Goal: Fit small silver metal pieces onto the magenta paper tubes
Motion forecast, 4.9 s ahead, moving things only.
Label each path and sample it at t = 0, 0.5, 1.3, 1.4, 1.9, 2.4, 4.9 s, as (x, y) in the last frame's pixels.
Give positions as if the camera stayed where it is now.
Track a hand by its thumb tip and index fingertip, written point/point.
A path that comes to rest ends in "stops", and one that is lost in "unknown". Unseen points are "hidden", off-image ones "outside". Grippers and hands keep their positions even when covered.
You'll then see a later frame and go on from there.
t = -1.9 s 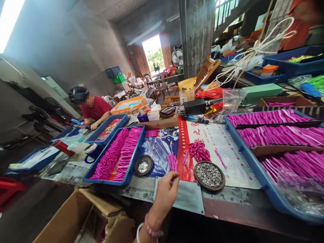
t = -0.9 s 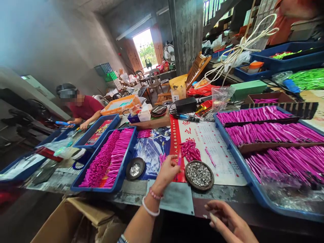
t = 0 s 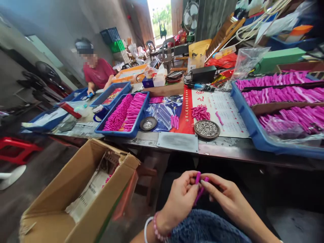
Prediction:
magenta paper tube pair: (199, 187) (200, 184) (208, 180) (208, 181) (210, 190) (209, 184) (188, 175)
left hand: (202, 184)/(202, 175) (201, 183)/(199, 185) (210, 183)/(204, 188) (210, 182)/(205, 188) (212, 185)/(204, 189) (211, 173)/(206, 176) (184, 166)/(192, 177)
right hand: (201, 181)/(196, 180) (201, 183)/(199, 188) (206, 178)/(207, 185) (206, 179)/(207, 186) (205, 177)/(210, 187) (202, 165)/(209, 175) (199, 143)/(197, 146)

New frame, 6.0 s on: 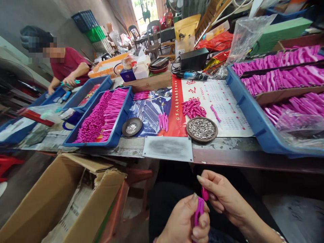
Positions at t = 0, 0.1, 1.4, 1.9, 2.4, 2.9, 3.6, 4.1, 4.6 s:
magenta paper tube pair: (199, 212) (199, 213) (194, 205) (195, 205) (197, 207) (195, 212) (196, 194) (198, 190) (193, 183)
short magenta tip piece: (205, 193) (203, 195) (194, 182) (195, 182) (199, 178) (199, 190) (197, 179) (199, 172) (193, 158)
left hand: (196, 194)/(205, 208) (196, 195)/(205, 208) (192, 181)/(198, 188) (194, 182)/(199, 189) (195, 182)/(202, 190) (196, 186)/(203, 197) (192, 180)/(200, 190) (198, 169)/(205, 179) (189, 162)/(198, 168)
right hand: (197, 175)/(209, 188) (195, 178)/(207, 189) (189, 167)/(196, 179) (194, 169)/(191, 178) (200, 166)/(199, 175) (191, 172)/(202, 185) (189, 167)/(199, 178) (192, 160)/(203, 166) (190, 143)/(198, 155)

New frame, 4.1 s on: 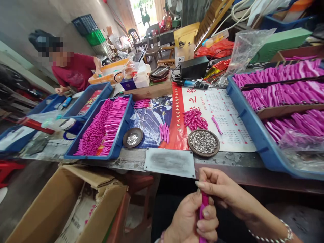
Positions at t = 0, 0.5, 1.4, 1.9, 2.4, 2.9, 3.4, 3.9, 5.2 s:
magenta paper tube pair: (204, 216) (198, 209) (188, 207) (191, 210) (194, 216) (201, 223) (204, 231) (196, 182) (211, 166)
short magenta tip piece: (205, 196) (197, 180) (187, 179) (191, 182) (196, 187) (204, 192) (208, 201) (199, 164) (214, 151)
small silver metal piece: hidden hidden hidden (203, 151) (201, 195) hidden hidden hidden hidden
left hand: (203, 192)/(210, 202) (194, 185)/(203, 191) (184, 181)/(193, 187) (188, 183)/(197, 190) (193, 185)/(202, 199) (200, 193)/(204, 204) (202, 204)/(208, 213) (194, 164)/(203, 173) (209, 150)/(215, 158)
right hand: (196, 184)/(207, 188) (194, 165)/(202, 177) (203, 140)/(204, 143) (203, 152)/(204, 153) (201, 195)/(204, 199) (209, 202)/(214, 206) (206, 210)/(202, 195) (197, 168)/(195, 169) (213, 153)/(211, 159)

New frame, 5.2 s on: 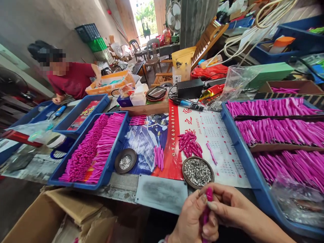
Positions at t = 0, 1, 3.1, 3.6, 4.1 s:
magenta paper tube pair: (207, 215) (199, 236) hidden hidden (201, 209)
short magenta tip piece: (210, 194) (200, 205) hidden hidden (202, 197)
left hand: (204, 193)/(210, 202) (196, 206)/(206, 217) unknown
right hand: (208, 205)/(206, 206) (206, 225)/(196, 207) unknown

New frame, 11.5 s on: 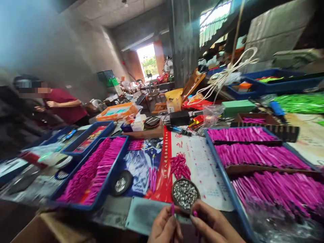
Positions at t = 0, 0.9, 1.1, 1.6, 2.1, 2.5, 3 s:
magenta paper tube pair: (173, 215) (177, 224) (179, 226) outside outside outside (168, 218)
right hand: (191, 217)/(194, 223) (175, 223)/(176, 231) (177, 226)/(178, 231) (176, 220)/(188, 235) (175, 215)/(187, 226) (172, 215)/(183, 227) (167, 211)/(171, 216)

